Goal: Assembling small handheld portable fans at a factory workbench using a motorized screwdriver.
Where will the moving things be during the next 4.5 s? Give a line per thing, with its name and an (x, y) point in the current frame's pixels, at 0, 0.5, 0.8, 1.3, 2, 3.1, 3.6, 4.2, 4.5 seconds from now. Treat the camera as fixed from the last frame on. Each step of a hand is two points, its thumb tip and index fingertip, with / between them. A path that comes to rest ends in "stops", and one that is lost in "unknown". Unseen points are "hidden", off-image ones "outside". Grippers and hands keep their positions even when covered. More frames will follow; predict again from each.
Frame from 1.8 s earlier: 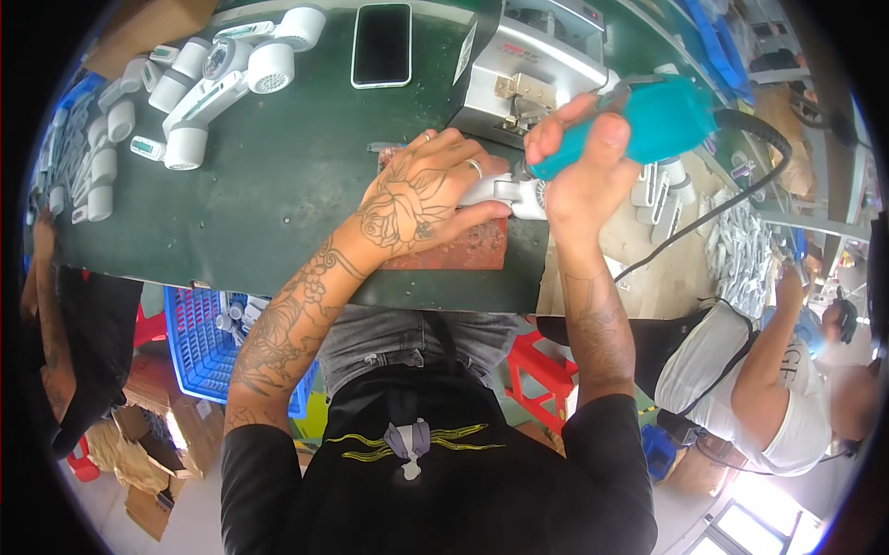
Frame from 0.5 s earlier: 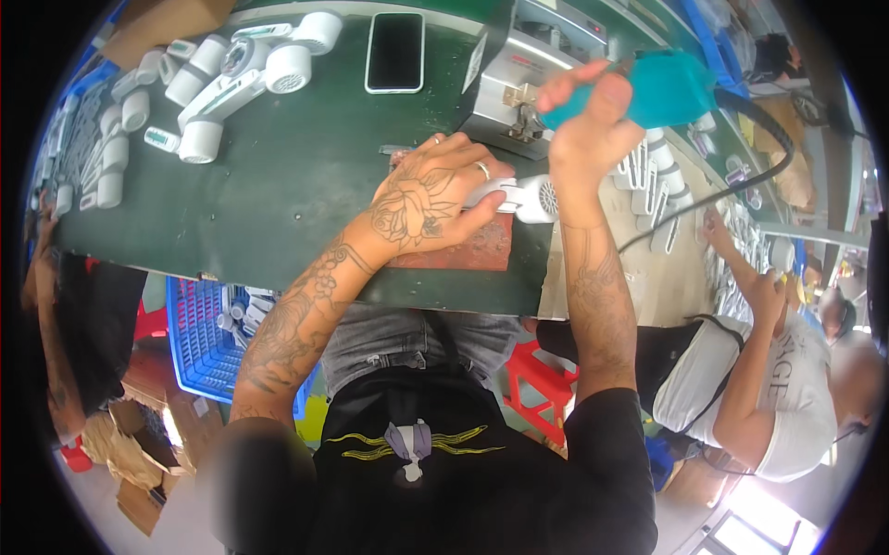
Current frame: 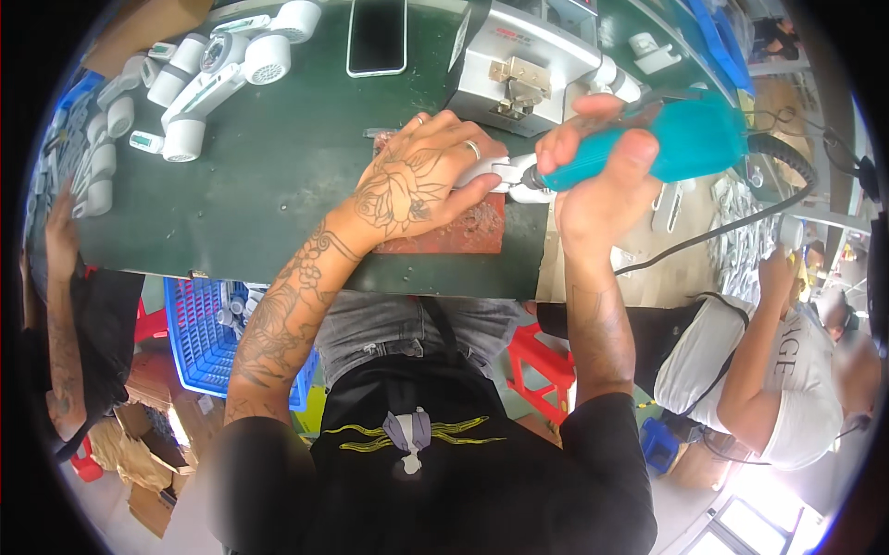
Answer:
teal electric screwdriver: (646, 144) (632, 148) (655, 196) (642, 307) (653, 339) (675, 113) (628, 60) (619, 108) (613, 102)
white handheld fan: (508, 176) (504, 177) (524, 209) (130, 208) (76, 213) stops
white handheld fan: hidden hidden hidden hidden (601, 84) (512, 188) (505, 171) (496, 174) (495, 173)
left hand: (489, 181)/(489, 157) (490, 179)/(493, 154) (483, 214)/(499, 192) (124, 229)/(122, 189) (625, 129)/(609, 97) (484, 192)/(488, 163) (491, 191)/(493, 150) stops
right hand: (652, 140)/(580, 101) (622, 142)/(562, 134) (675, 211)/(615, 163) (658, 339)/(607, 265) (643, 371)/(609, 294) (712, 115)/(615, 56) (620, 37)/(564, 41) (608, 99)/(555, 98) (602, 88)/(550, 92)

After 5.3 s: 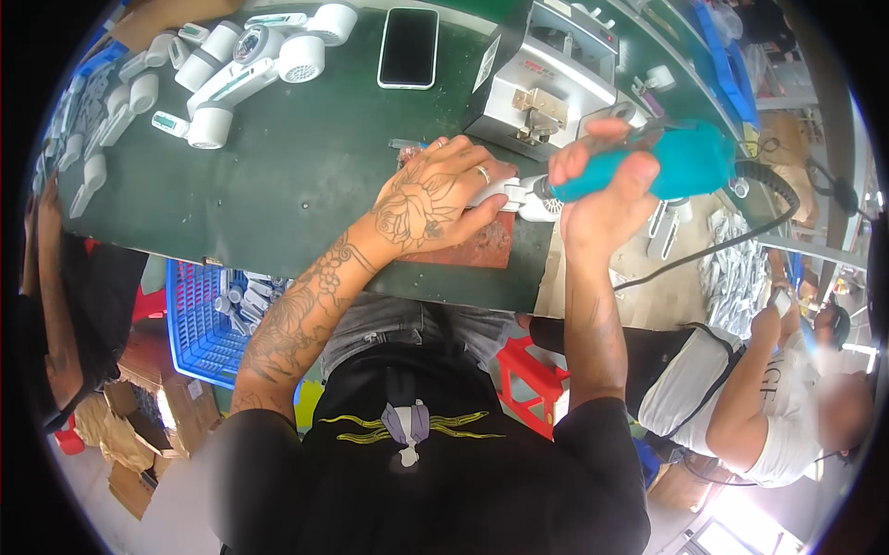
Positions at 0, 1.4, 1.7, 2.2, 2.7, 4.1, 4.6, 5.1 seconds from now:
teal electric screwdriver: (646, 164) (631, 300) (606, 307) (606, 351) (623, 314) (635, 142) (621, 145) (638, 97)
white handheld fan: (514, 194) (177, 178) (104, 180) stops
white handheld fan: (622, 138) (622, 138) (622, 138) (618, 131) (578, 216) (513, 197) (507, 195) (517, 197)
left hand: (495, 201)/(504, 172) (156, 199)/(156, 172) (353, 138)/(354, 103) (630, 154)/(595, 127) (555, 220)/(552, 198) (501, 212)/(507, 172) stops
right hand: (646, 146)/(590, 129) (642, 320)/(597, 261) (589, 331)/(560, 265) (584, 373)/(571, 308) (611, 331)/(589, 273) (625, 130)/(577, 117) (606, 136)/(562, 132) (612, 72)/(580, 73)

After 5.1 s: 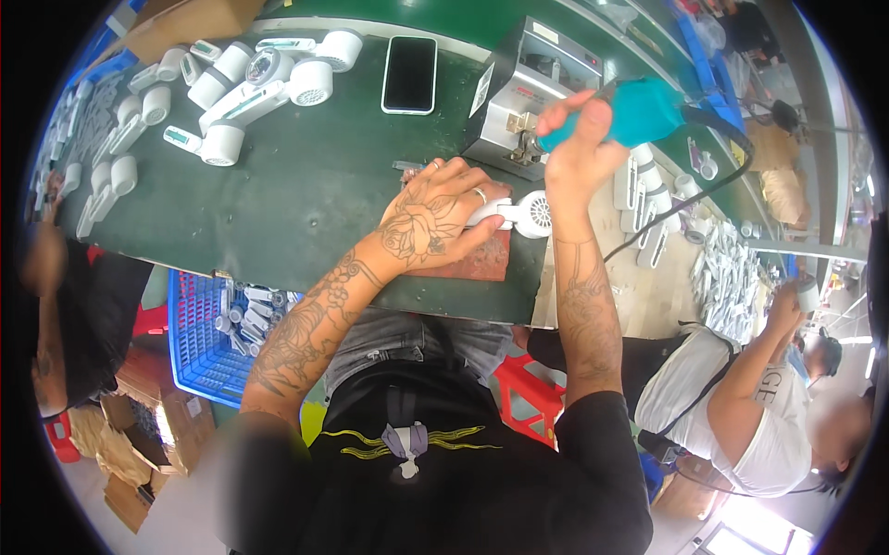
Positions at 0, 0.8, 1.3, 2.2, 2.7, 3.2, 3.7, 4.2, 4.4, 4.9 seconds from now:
teal electric screwdriver: (618, 115) (607, 193) (607, 224) (616, 319) (623, 355) (635, 326) (637, 122) (628, 146) (621, 165) (608, 166)
white handheld fan: (511, 214) (502, 214) (507, 245) (130, 197) stops
white handheld fan: (634, 167) (634, 167) (634, 167) (634, 167) (624, 159) (604, 217) (516, 223) (516, 219) (514, 222) (506, 220)
left hand: (496, 223)/(501, 193) (492, 221)/(500, 190) (473, 248)/(497, 218) (445, 186)/(441, 155) (633, 174)/(598, 154) (573, 221)/(572, 199) (491, 216)/(496, 203) stops
right hand: (594, 94)/(566, 96) (592, 188)/(552, 175) (613, 231)/(565, 202) (606, 340)/(569, 282) (612, 377)/(592, 318) (628, 339)/(595, 289) (626, 107)/(588, 95) (618, 126)/(578, 121) (611, 152)/(571, 140) (597, 157)/(556, 157)

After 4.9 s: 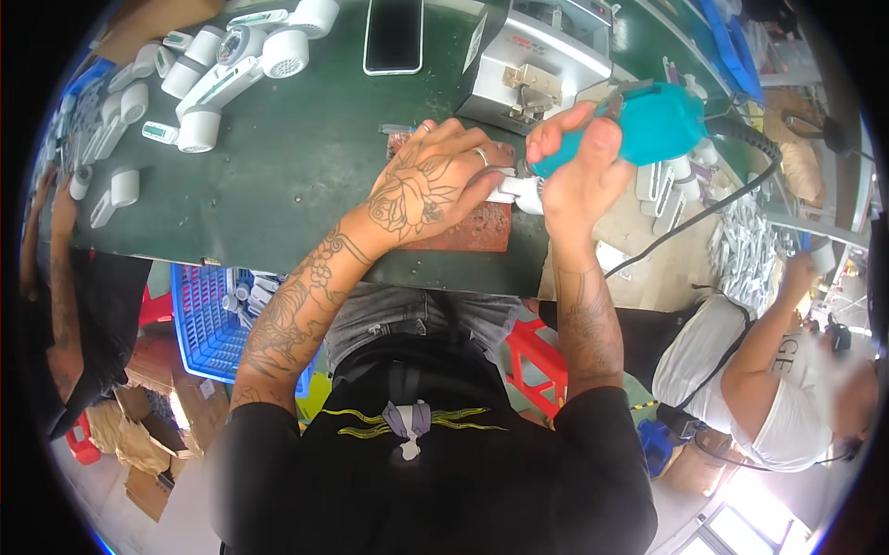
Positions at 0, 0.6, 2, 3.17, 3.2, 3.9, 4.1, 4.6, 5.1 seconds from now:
teal electric screwdriver: (625, 130) (637, 77) (646, 200) (653, 199) (653, 198) (624, 204) (665, 258) (623, 345) (614, 325)
white handheld fan: (508, 189) (514, 193) (495, 195) (516, 199) (517, 198) (507, 215) (489, 252) (134, 198) (103, 194)
left hand: (492, 179)/(500, 164) (495, 181)/(501, 166) (488, 199)/(488, 190) (490, 194)/(488, 181) (491, 194)/(490, 181) (492, 209)/(508, 175) (468, 234)/(489, 199) (145, 213)/(137, 191) (132, 163)/(104, 157)
right hand: (611, 120)/(564, 118) (612, 51)/(581, 52) (690, 229)/(594, 135) (666, 208)/(601, 145) (661, 203)/(600, 145) (620, 204)/(585, 174) (686, 267)/(642, 212) (643, 360)/(603, 298) (635, 337)/(591, 283)

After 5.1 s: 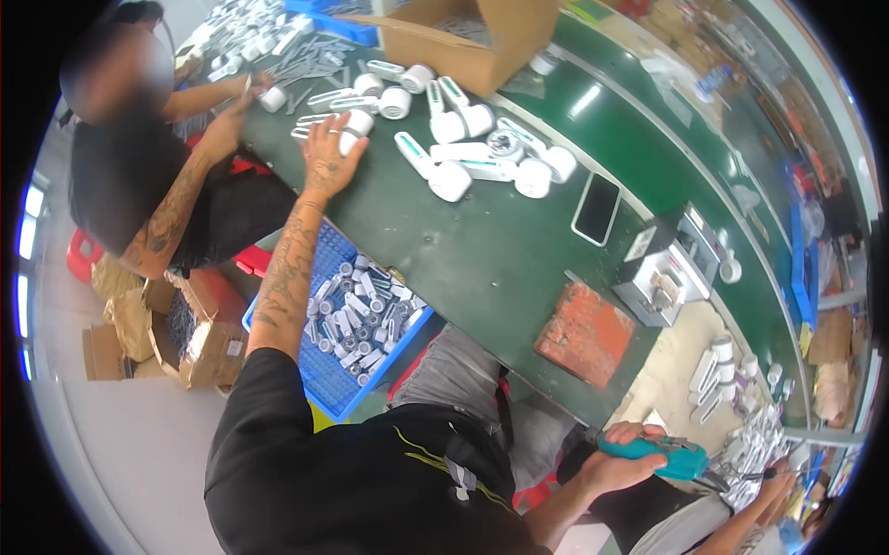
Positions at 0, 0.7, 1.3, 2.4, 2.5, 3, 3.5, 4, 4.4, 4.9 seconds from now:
teal electric screwdriver: (656, 455) (683, 462) (685, 426) (718, 384) (718, 384) (732, 323) (723, 300) (710, 338) (699, 338) (722, 306)
white handheld fan: (335, 139) (394, 159) (394, 159) hidden hidden hidden hidden hidden hidden hidden
white handheld fan: (711, 361) (711, 361) (688, 373) (620, 374) (619, 375) (627, 354) stops
left hand: (366, 142)/(347, 113) (714, 377)/(701, 352) (678, 376)/(681, 362) (605, 373)/(614, 355) (604, 373)/(610, 356) (620, 346)/(620, 337) stops
right hand: (667, 463)/(650, 426) (677, 462)/(670, 436) (670, 422)/(674, 404) (731, 399)/(701, 344) (730, 398)/(701, 342) (734, 311)/(712, 292) (719, 286)/(697, 279) (703, 326)/(685, 317) (693, 324)/(672, 321) (721, 293)/(703, 281)

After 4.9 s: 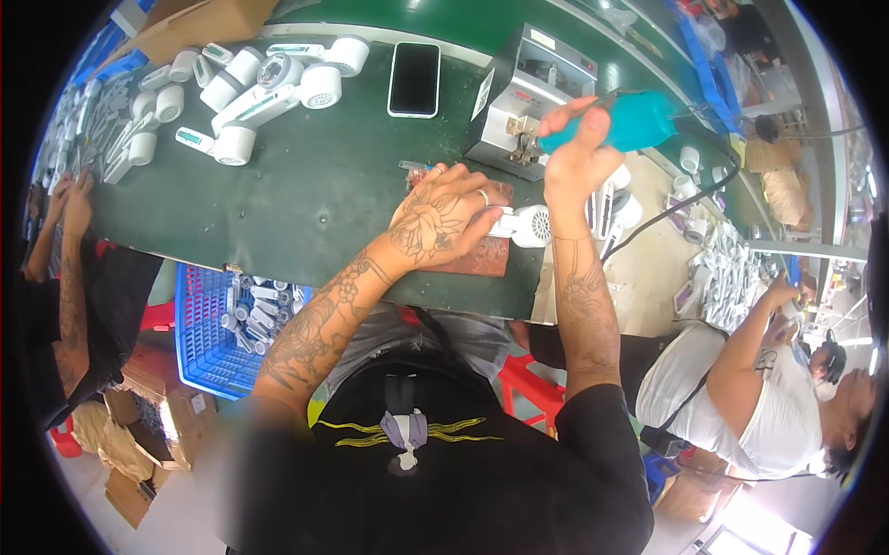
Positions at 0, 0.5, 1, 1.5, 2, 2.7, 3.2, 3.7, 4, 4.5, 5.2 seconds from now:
teal electric screwdriver: (611, 123) (619, 196) (621, 211) (623, 222) (609, 218) (609, 219) (618, 224) (624, 222) (613, 214) (619, 214) (611, 286)
white handheld fan: (513, 225) (511, 222) (509, 221) (503, 227) (500, 224) (502, 224) (502, 225) (508, 224) (506, 223) (516, 221) (270, 198)
left hand: (493, 216)/(497, 205) (495, 215)/(500, 200) (493, 217)/(502, 201) (488, 237)/(493, 229) (489, 236)/(486, 226) (486, 235)/(494, 226) (487, 236)/(493, 223) (488, 225)/(488, 217) (493, 222)/(498, 207) (497, 223)/(516, 194) (242, 216)/(251, 193)
right hand: (601, 107)/(571, 102) (604, 186)/(572, 170) (614, 203)/(573, 180) (642, 239)/(573, 178) (618, 234)/(557, 179) (621, 234)/(561, 180) (637, 241)/(573, 183) (634, 232)/(578, 184) (606, 215)/(570, 184) (590, 202)/(558, 206) (605, 298)/(571, 259)

